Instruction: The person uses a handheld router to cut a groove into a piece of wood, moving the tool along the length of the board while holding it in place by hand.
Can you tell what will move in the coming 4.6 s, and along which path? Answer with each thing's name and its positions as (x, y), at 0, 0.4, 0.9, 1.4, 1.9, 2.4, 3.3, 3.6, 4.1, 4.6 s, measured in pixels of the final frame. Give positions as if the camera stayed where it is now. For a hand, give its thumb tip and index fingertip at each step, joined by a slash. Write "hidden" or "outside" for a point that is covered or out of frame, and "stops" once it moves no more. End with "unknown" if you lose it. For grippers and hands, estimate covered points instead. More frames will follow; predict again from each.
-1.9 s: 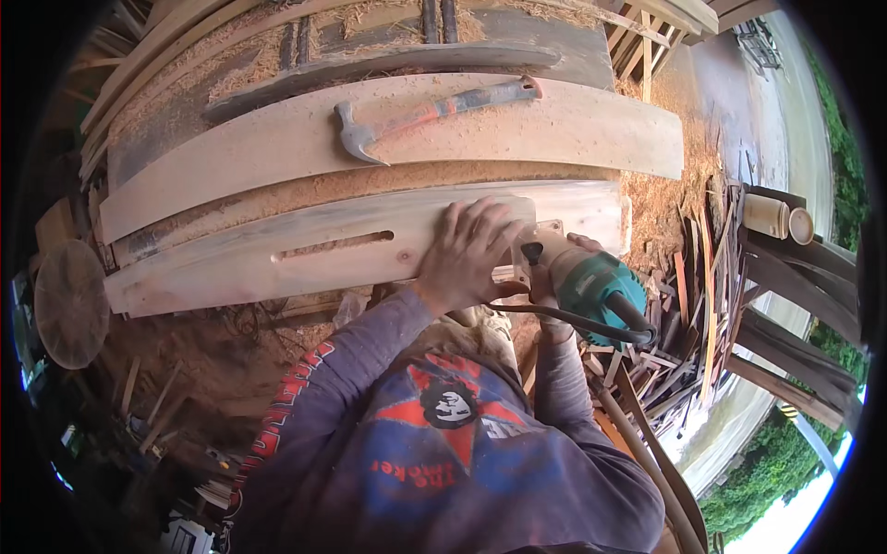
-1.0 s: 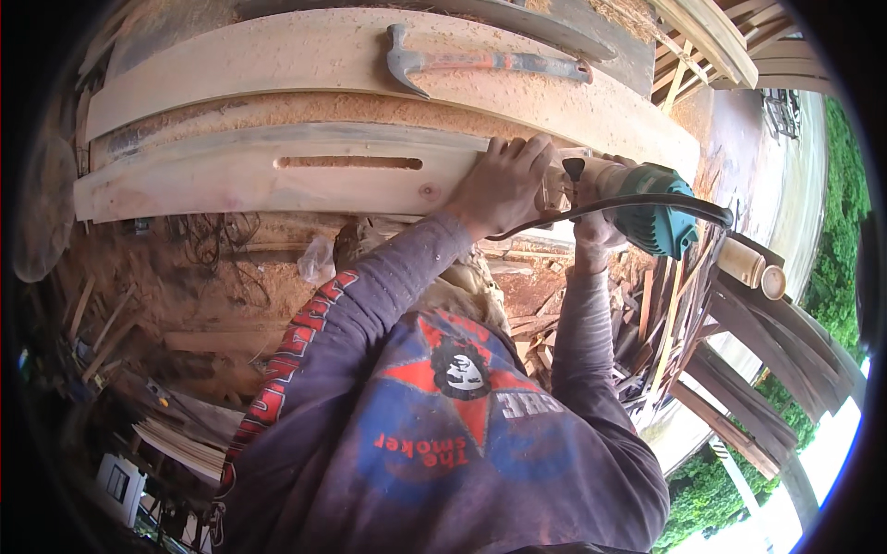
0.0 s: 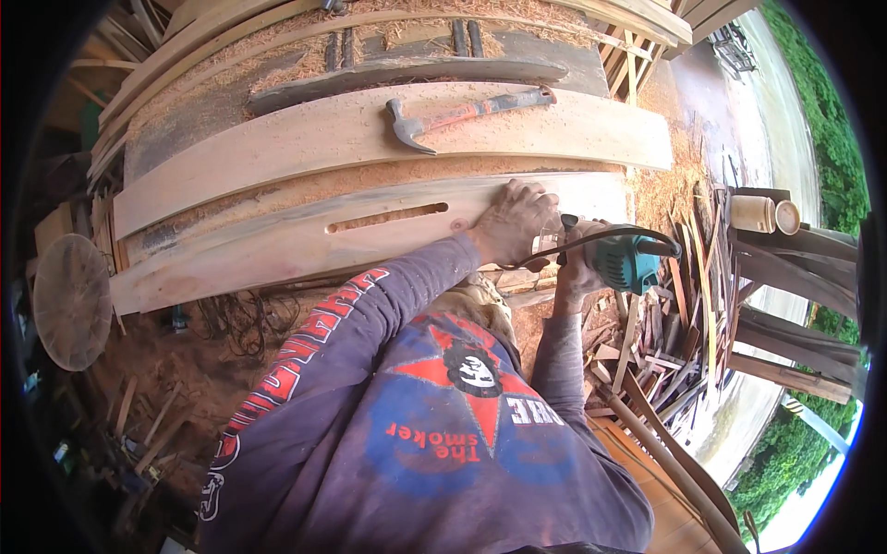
teal handheld router: (613, 253) (628, 295) (620, 387) (607, 373) (635, 385) (627, 268) (620, 204) (620, 174) (617, 155) (620, 204)
grooved wooden leg with rounded foot: (340, 233) (344, 233) (365, 236) (364, 201) (352, 213) (355, 188) (330, 200) stops
left hand: (543, 253)/(555, 205) (455, 242)/(458, 183) (432, 247)/(448, 188) (384, 227)/(369, 169) (365, 236)/(368, 182) (399, 189)/(394, 155) (541, 207)/(532, 160) (547, 198)/(534, 157) (533, 184)/(538, 150) (550, 218)/(550, 170)
right hand: (572, 231)/(584, 223) (591, 269)/(617, 264) (590, 356)/(630, 352) (581, 338)/(627, 340) (603, 353)/(637, 348) (582, 243)/(614, 228) (587, 191)/(592, 188) (582, 161)/(588, 157) (576, 154)/(587, 144) (578, 192)/(599, 184)

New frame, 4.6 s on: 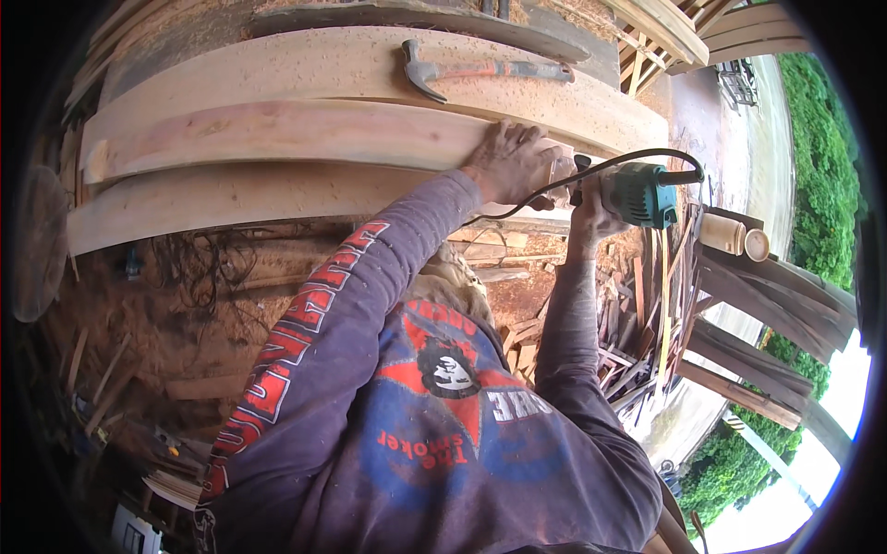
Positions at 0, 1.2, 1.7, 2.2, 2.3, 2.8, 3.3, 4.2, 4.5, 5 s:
teal handheld router: (626, 191) (628, 150) (605, 144) (589, 191) (581, 208) (592, 284) (582, 219) (597, 207) (589, 176) (591, 132)
grooved wooden leg with rounded foot: (326, 134) (345, 141) stops
left hand: (550, 192)/(559, 145) (549, 160)/(544, 124) (551, 179)/(538, 124) (541, 204)/(548, 150) (542, 213)/(558, 154) (601, 295)/(643, 267) (604, 242)/(628, 222) (611, 239)/(639, 198) (573, 196)/(587, 157) (475, 200)/(460, 181)
right hand: (588, 171)/(609, 168) (584, 135)/(591, 122) (571, 146)/(574, 135) (564, 178)/(572, 170) (550, 202)/(562, 185) (605, 272)/(630, 238) (602, 242)/(612, 187) (614, 235)/(608, 188) (600, 213)/(603, 176) (602, 137)/(594, 142)

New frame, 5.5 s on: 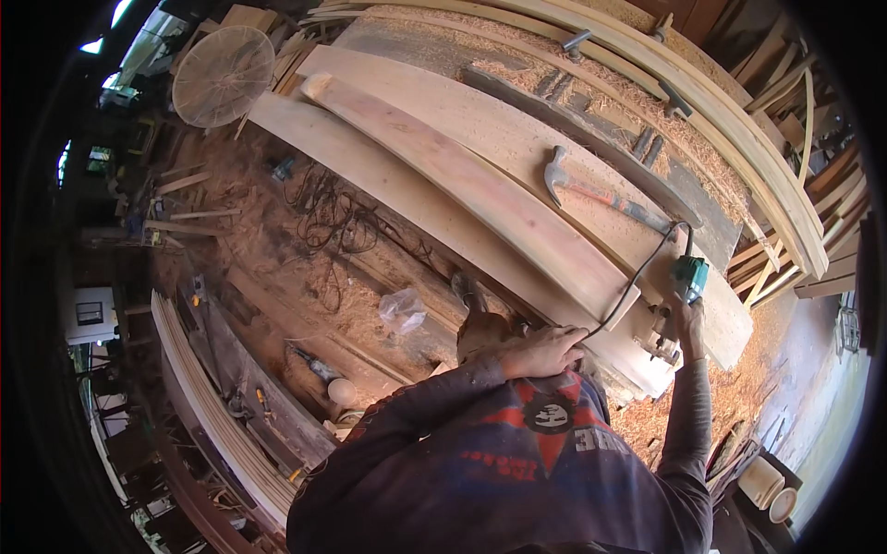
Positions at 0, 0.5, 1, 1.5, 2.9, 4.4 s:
grooved wooden leg with rounded foot: (478, 183) (478, 183) (478, 183) (434, 148) (411, 149) (345, 139)
left hand: (584, 353)/(586, 330) (562, 366)/(573, 353) (508, 263)/(510, 257) (397, 261)/(402, 258) (435, 168)/(455, 193) (370, 157)/(383, 157)
right hand: (675, 292)/(678, 290) (673, 292)/(682, 295) (662, 291)/(702, 277) (561, 286)/(588, 219) (568, 250)/(595, 264) (440, 228)/(463, 211)

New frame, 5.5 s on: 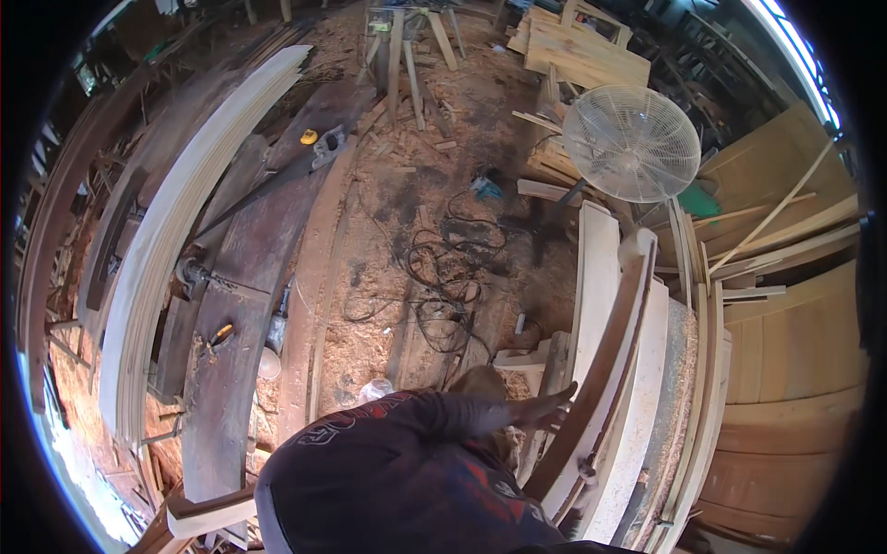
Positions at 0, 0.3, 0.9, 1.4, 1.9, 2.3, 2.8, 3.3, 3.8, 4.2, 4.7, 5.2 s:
grooved wooden leg with rounded foot: (603, 381) (545, 287) (451, 87) (402, 12) outside outside outside outside (557, 4) (565, 4) (557, 28) (561, 9)
left hand: (569, 385)/(572, 409) (531, 297)/(564, 323) (442, 129)/(477, 141) (399, 18)/(420, 21) outside outside outside outside (552, 12)/(553, 8) (563, 17)/(563, 14) (560, 28)/(558, 28) (539, 22)/(537, 26)
right hand: (586, 457)/(582, 445) (551, 403)/(546, 390) (491, 200)/(488, 188) (457, 98)/(455, 121) (474, 58)/(471, 76) (498, 20)/(488, 32) outside outside (554, 17)/(558, 21) (558, 25)/(560, 32) (500, 49)/(501, 54) (504, 50)/(498, 55)

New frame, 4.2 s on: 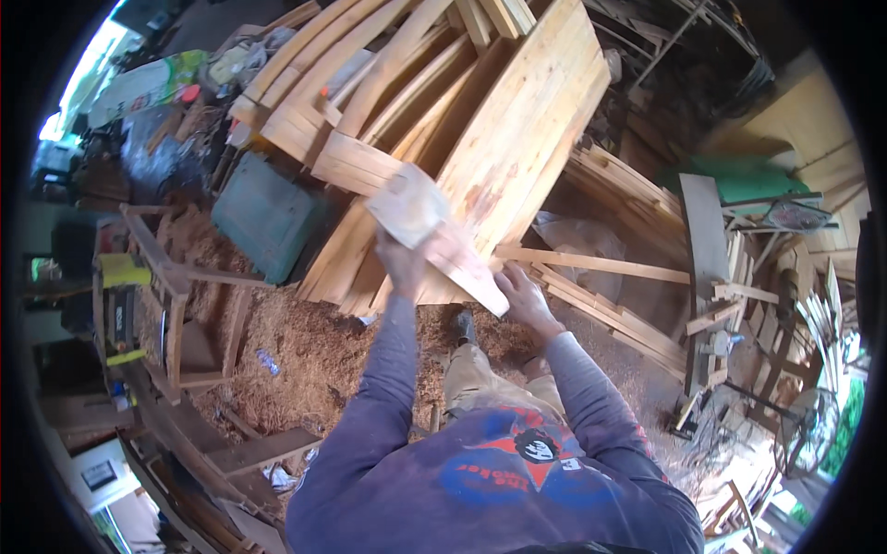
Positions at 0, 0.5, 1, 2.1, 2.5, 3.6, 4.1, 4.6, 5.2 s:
grooved wooden leg with rounded foot: (437, 242) (442, 236) (623, 394) hidden hidden hidden hidden hidden hidden
grooved wooden leg with rounded foot: hidden hidden hidden hidden (739, 518) (739, 518) (739, 518) (737, 522) (759, 510)
left hand: (437, 227)/(398, 207) (416, 207)/(394, 202) (653, 462)/(650, 456) unknown
right hand: (500, 280)/(509, 266) (568, 446)/(571, 437) (600, 454)/(592, 454) (645, 521)/(638, 518) (643, 520)/(637, 519) (706, 537)/(699, 535) (755, 547)/(749, 553) (751, 544)/(747, 547) (770, 521)/(773, 518)

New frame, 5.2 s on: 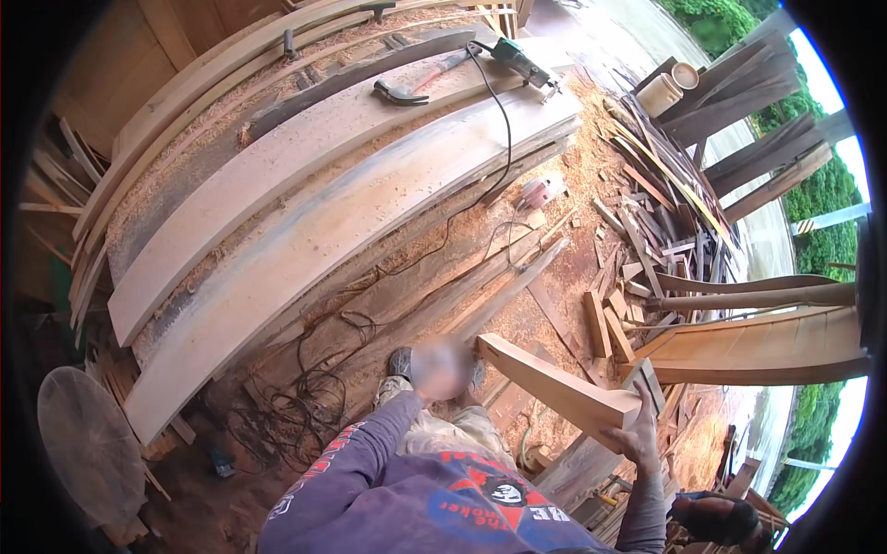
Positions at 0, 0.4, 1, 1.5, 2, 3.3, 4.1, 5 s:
teal handheld router: (523, 64) (523, 64) (523, 64) (523, 64) (523, 64) (524, 65) (603, 113) (519, 146)
grooved wooden leg with rounded foot: (557, 388) (539, 372) (497, 369) (457, 317) (363, 329) (319, 253) stops
left hand: (458, 377)/(457, 382) (422, 364)/(429, 368) (400, 365)/(414, 358) (344, 376)/(346, 353) (298, 361)/(297, 359) (255, 292)/(253, 312) (610, 61)/(599, 54) (544, 118)/(539, 111)
right hand: (607, 428)/(641, 379) (595, 419)/(590, 366) (511, 484)/(467, 433) (581, 287)/(536, 219) (552, 163)/(527, 174) (525, 74)/(532, 66) (560, 135)/(558, 121) (479, 156)/(506, 136)

